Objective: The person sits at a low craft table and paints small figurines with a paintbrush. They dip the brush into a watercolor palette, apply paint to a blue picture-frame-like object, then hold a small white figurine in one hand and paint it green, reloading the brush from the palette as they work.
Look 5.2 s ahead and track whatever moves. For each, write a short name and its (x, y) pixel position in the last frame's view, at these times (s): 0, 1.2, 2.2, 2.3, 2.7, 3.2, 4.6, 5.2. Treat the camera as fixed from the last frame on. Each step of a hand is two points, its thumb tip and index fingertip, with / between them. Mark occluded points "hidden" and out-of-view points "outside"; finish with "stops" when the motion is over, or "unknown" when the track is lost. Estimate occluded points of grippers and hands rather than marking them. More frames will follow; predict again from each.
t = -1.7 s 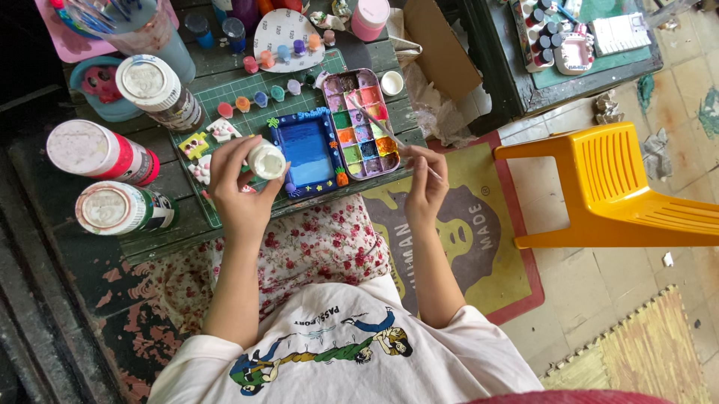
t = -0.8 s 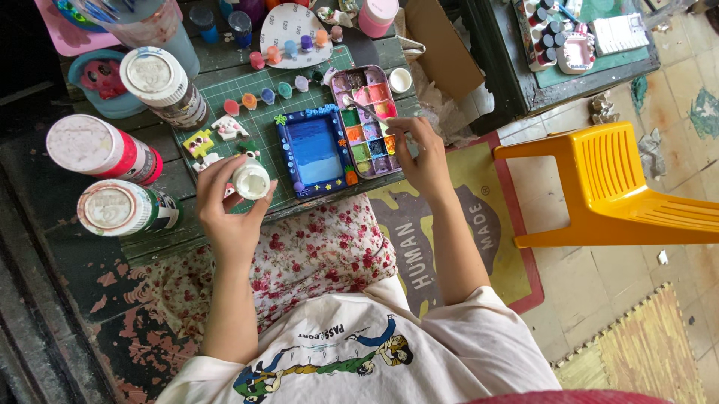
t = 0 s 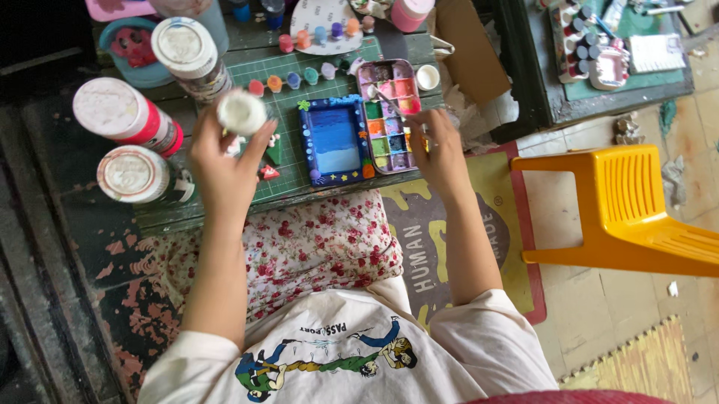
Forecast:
small white paint bottle: (240, 114) (406, 167) (442, 166) (446, 165) (413, 150) (393, 127) (355, 13) (342, 19)
long thin paintbrush: (404, 118) (542, 244) (576, 222) (564, 225) (592, 153) (526, 105) (510, 68) (498, 67)
left hand: (272, 126)/(241, 94) (418, 188)/(425, 146) (448, 184)/(464, 144) (452, 182)/(469, 145) (427, 164)/(431, 129) (415, 140)/(408, 103) (380, 22)/outside (361, 38)/(338, 4)
right hand: (413, 127)/(415, 123) (552, 248)/(544, 239) (585, 234)/(586, 223) (558, 234)/(571, 227) (649, 159)/(622, 163) (543, 107)/(535, 107) (526, 67)/(516, 69) (510, 70)/(501, 71)

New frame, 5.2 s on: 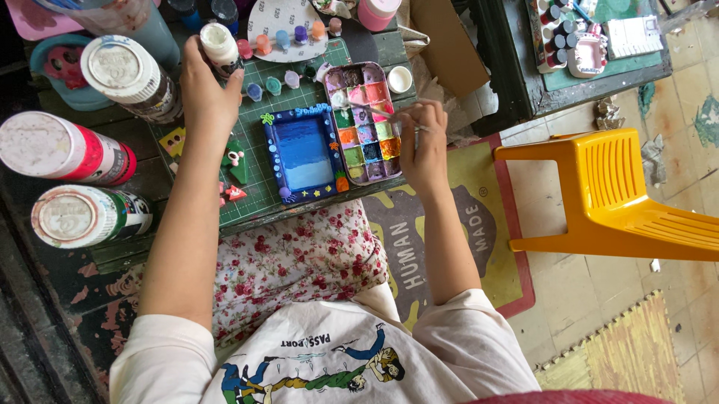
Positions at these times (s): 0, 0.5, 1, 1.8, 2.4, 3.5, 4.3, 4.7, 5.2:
long thin paintbrush: (388, 114) (399, 134) (406, 138) (402, 138) (391, 135) (397, 136) (407, 129) (425, 137) (436, 154)
left hand: (241, 73)/(201, 36) (254, 107)/(198, 60) (269, 205)/(237, 169) (291, 234)/(275, 212) (285, 213)/(273, 193) (282, 227)/(268, 208) (294, 220)/(282, 204) (307, 222)/(296, 206) (316, 240)/(307, 225)
right hand: (401, 117)/(392, 119) (420, 135)/(412, 137) (424, 138)/(414, 138) (425, 130)/(412, 137) (405, 131)/(392, 135) (410, 135)/(403, 137) (416, 129)/(409, 129) (427, 133)/(421, 132) (439, 150)/(431, 149)

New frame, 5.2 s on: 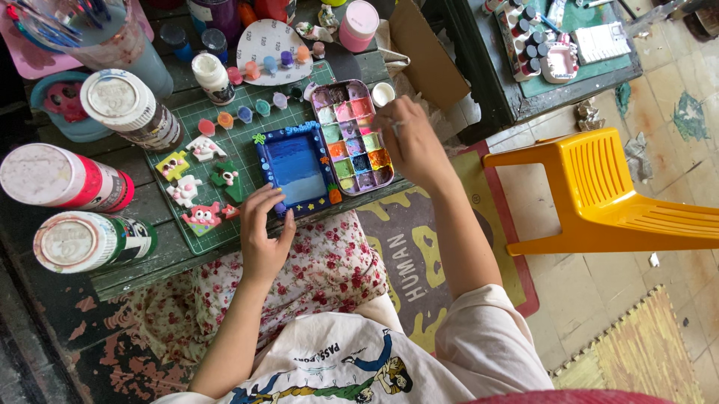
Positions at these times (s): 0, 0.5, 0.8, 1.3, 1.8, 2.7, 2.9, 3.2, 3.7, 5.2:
long thin paintbrush: (379, 130) (377, 137) (385, 126) (380, 121) (401, 118) (395, 139) (401, 135) (407, 141) (408, 151) (342, 222)
left hand: (291, 212)/(281, 197) (287, 220)/(277, 205) (290, 223)/(280, 209) (302, 215)/(291, 201) (308, 224)/(296, 207) (303, 219)/(293, 203) (309, 217)/(299, 201) (308, 212)/(298, 197) (300, 218)/(290, 204) (239, 273)/(225, 257)
right hand: (380, 126)/(374, 126) (373, 139)/(373, 134) (377, 132)/(375, 128) (377, 126)/(381, 122) (393, 122)/(396, 120) (406, 138)/(397, 136) (413, 136)/(405, 135) (417, 132)/(411, 133) (416, 155)/(413, 151) (363, 239)/(370, 237)

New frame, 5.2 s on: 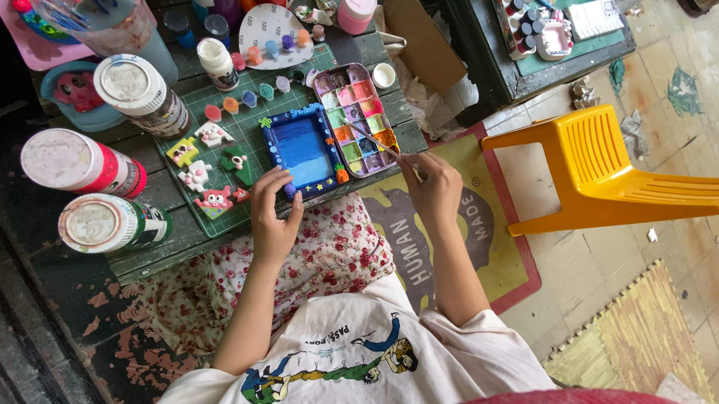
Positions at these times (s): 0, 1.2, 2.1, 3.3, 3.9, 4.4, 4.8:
long thin paintbrush: (383, 147) (411, 152) (415, 134) (444, 87) (450, 80) (482, 96) (509, 136)
strip of six mini paint pots (pink, orange, blue, purple): (280, 46) (280, 46) (280, 46) (285, 18) (318, 118) (340, 114) (362, 142)
left hand: (299, 194)/(290, 178) (382, 182)/(355, 146) (319, 116)/(310, 99) (324, 14)/(317, 4) (350, 145)/(345, 131) (378, 140)/(375, 127) (415, 169)/(394, 138)
right hand: (401, 160)/(406, 159) (424, 166)/(426, 161) (429, 147)/(431, 139) (450, 129)/(441, 134) (371, 143)/(403, 163) (398, 138)/(421, 165) (435, 169)/(452, 180)

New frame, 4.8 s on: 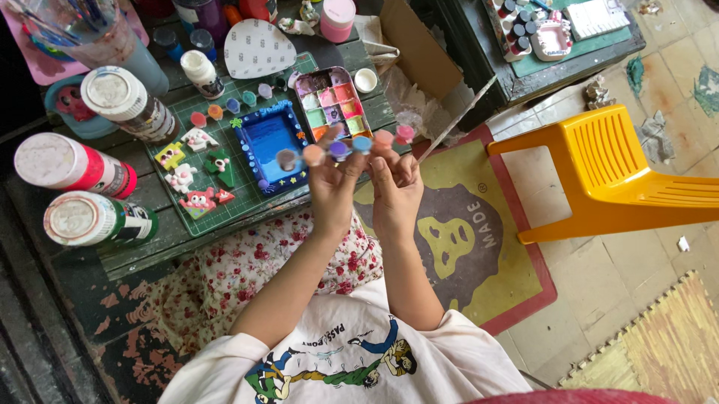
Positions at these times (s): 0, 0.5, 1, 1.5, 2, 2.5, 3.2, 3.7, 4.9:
long thin paintbrush: (449, 127) (463, 150) (475, 189) (535, 253) (488, 188) (487, 183) (451, 170) (467, 194) (385, 260)
strip of six mini paint pots (pink, orange, blue, purple): (349, 147) (366, 173) (378, 210) (406, 225) (386, 212) (404, 210) (387, 207) (339, 192) (337, 201)
left hand: (358, 161)/(339, 132) (377, 201)/(360, 158) (379, 226)/(385, 197) (380, 242)/(384, 208) (387, 241)/(385, 208) (394, 232)/(403, 203) (358, 213)/(365, 200) (302, 199)/(319, 186) (305, 217)/(316, 191)
right hand: (381, 161)/(401, 172) (390, 181)/(411, 192) (395, 215)/(418, 226) (415, 247)/(441, 254) (402, 230)/(425, 241) (405, 223)/(422, 235) (401, 202)/(393, 204) (483, 232)/(473, 233) (411, 269)/(404, 270)

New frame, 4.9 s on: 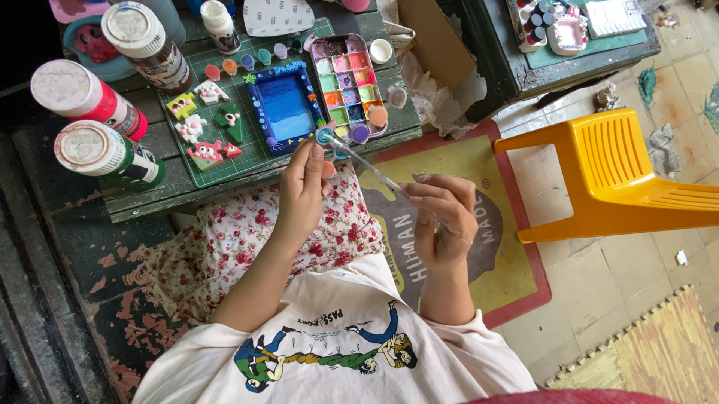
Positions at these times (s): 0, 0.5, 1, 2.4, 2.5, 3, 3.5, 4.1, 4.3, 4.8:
long thin paintbrush: (395, 187) (402, 184) (405, 181) (397, 131) (377, 135) (338, 141) (344, 144) (361, 115) (342, 128) (378, 126)
strip of six mini paint pots (pink, orange, blue, purple): (351, 140) (351, 144) (351, 145) (315, 116) (314, 116) (308, 115) (305, 114) (310, 123) (309, 120) (289, 109)
left hand: (318, 151)/(330, 130) (323, 153)/(333, 130) (322, 155)/(332, 134) (289, 130)/(300, 115) (289, 131)/(299, 118) (285, 130)/(292, 115) (278, 127)/(293, 123) (271, 126)/(290, 124) (267, 123)/(287, 122) (258, 123)/(274, 114)
right hand: (421, 199)/(414, 198) (422, 192)/(416, 192) (420, 184)/(414, 184) (433, 128)/(427, 128) (404, 135)/(401, 136) (356, 149)/(348, 139) (359, 143)/(353, 137) (379, 110)/(374, 108) (374, 132)/(366, 129) (416, 124)/(410, 123)

